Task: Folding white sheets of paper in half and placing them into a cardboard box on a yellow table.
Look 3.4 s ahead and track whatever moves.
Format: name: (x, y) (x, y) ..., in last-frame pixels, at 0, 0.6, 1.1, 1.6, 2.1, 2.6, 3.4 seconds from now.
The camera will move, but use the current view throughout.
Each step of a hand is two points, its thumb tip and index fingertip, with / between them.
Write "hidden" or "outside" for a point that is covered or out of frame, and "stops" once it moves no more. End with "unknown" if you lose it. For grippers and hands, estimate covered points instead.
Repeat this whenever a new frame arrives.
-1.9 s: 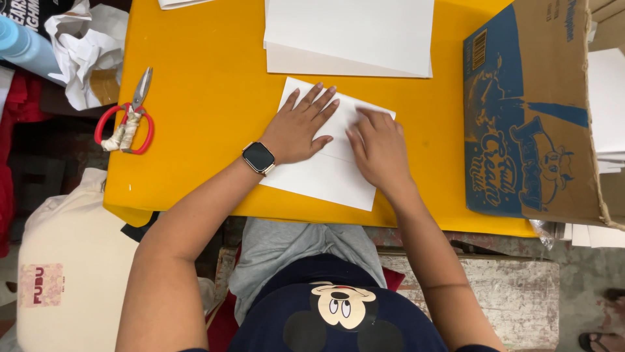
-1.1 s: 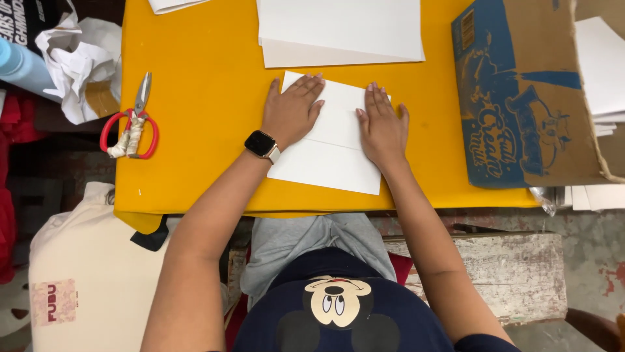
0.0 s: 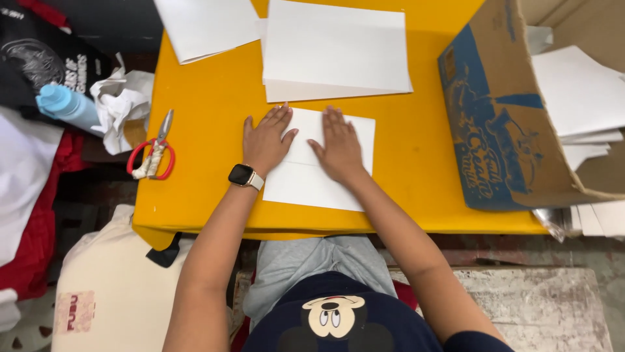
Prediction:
folded white paper sheet: (319, 159) (324, 152) (400, 50) (584, 88) (581, 97) stops
left hand: (295, 129)/(292, 113) (312, 108)/(317, 90) (413, 73)/(426, 55) (299, 87)/(300, 56) (308, 86)/(303, 60) (308, 76)/(304, 46) (310, 72)/(303, 41)
right hand: (309, 139)/(325, 115) (401, 116)/(405, 101) (467, 67)/(441, 45) (614, 147)/(575, 106) (411, 164)/(403, 145) (369, 47)/(375, 20) (341, 21)/(340, 1)

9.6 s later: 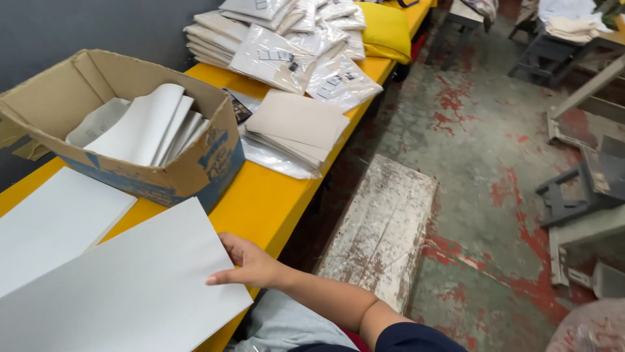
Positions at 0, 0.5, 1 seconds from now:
large white paper sheet: (107, 293) (148, 308) (117, 315)
right hand: (210, 279)/(199, 246) (205, 257)/(202, 251) (204, 251)/(196, 231)

